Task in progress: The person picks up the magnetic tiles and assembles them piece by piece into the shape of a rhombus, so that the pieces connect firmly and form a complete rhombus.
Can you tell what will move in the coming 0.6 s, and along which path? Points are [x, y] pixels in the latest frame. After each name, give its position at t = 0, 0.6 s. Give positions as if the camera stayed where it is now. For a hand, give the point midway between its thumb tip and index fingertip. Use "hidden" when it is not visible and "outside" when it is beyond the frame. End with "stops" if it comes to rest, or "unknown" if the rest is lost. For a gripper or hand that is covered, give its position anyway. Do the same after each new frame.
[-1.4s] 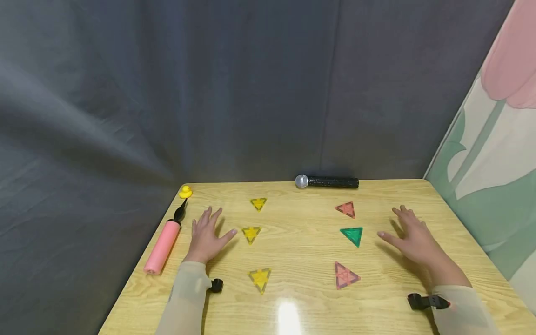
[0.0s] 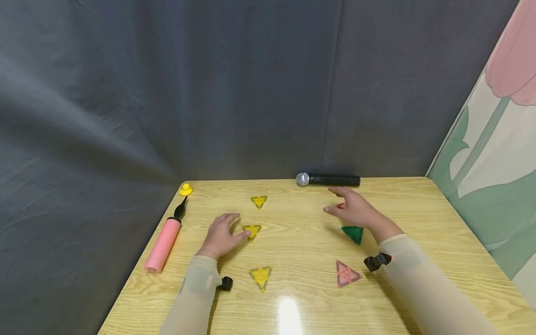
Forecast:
right hand: [332, 198] [310, 199]

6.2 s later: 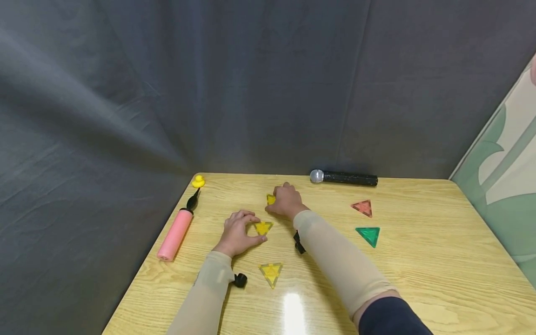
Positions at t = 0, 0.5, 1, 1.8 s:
yellow triangular magnetic tile: [272, 199] [276, 202] [281, 204] [292, 205]
right hand: [276, 203] [281, 205] [287, 208] [300, 209]

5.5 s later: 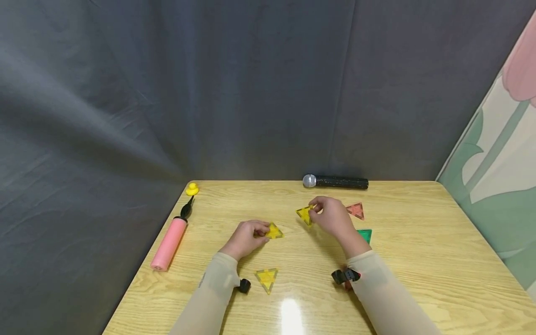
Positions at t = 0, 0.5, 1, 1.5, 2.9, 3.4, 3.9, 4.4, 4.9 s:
yellow triangular magnetic tile: [306, 214] [305, 215] [303, 217] [297, 222] [291, 229] stops
yellow triangular magnetic tile: [274, 232] [276, 232] [277, 232] [278, 233] [282, 238] stops
left hand: [276, 235] [278, 235] [278, 235] [279, 237] [283, 240] [283, 241] stops
right hand: [315, 208] [313, 210] [311, 213] [304, 217] [298, 225] [297, 226] [297, 235] [299, 240] [300, 241]

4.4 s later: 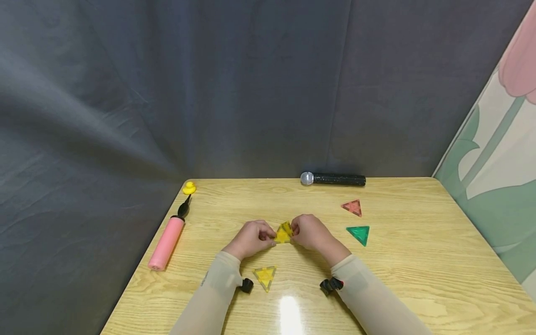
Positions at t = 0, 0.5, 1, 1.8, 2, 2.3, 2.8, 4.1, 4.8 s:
yellow triangular magnetic tile: [287, 228] [288, 228] [289, 228] [296, 230] [299, 230] [301, 229] [306, 228] stops
yellow triangular magnetic tile: [282, 236] [283, 237] [284, 238] [291, 240] [294, 240] [296, 240] [300, 237] stops
yellow triangular magnetic tile: [265, 275] [265, 275] [265, 275] [265, 275] [265, 275] [265, 275] [265, 275] [267, 268] [268, 262]
left hand: [282, 241] [283, 242] [284, 243] [282, 243] [281, 243] [279, 245] [278, 252] [280, 268] [281, 266]
right hand: [297, 237] [298, 239] [301, 239] [309, 241] [312, 241] [314, 240] [318, 238] stops

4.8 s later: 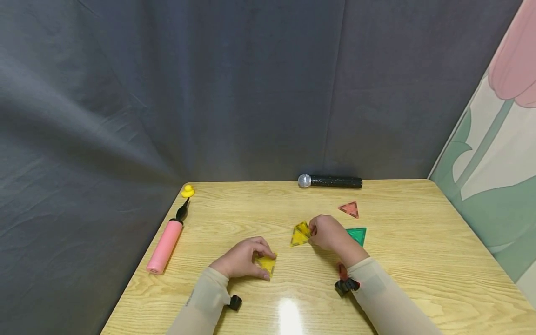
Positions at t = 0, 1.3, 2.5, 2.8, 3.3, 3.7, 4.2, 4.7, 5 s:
yellow triangular magnetic tile: [304, 228] [302, 229] [302, 229] [302, 229] [301, 230] [299, 231] [296, 232] [293, 234] [292, 234]
yellow triangular magnetic tile: [299, 237] [297, 239] [297, 238] [297, 238] [296, 239] [294, 240] [291, 242] [288, 244] [287, 244]
yellow triangular magnetic tile: [266, 264] [268, 262] [269, 247] [269, 246] [266, 241] [265, 237] [265, 237] [271, 236] [273, 236]
left hand: [279, 268] [282, 267] [274, 247] [274, 247] [272, 243] [271, 239] [271, 238] [275, 238] [277, 238]
right hand: [317, 239] [316, 240] [315, 240] [315, 240] [314, 240] [312, 242] [309, 244] [305, 246] [305, 246]

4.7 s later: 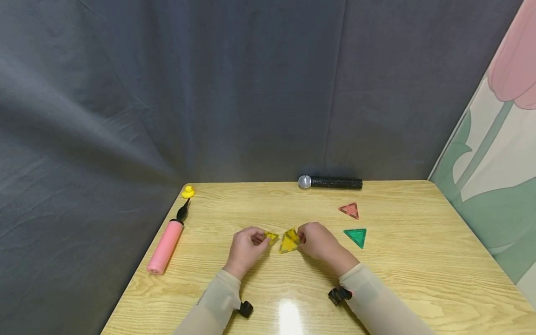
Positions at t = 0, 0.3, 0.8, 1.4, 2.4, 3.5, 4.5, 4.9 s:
yellow triangular magnetic tile: [271, 236] [273, 236] [277, 237] stops
left hand: [275, 238] [278, 239] [281, 239] [283, 242] [286, 244] [288, 245] [288, 242] [287, 241]

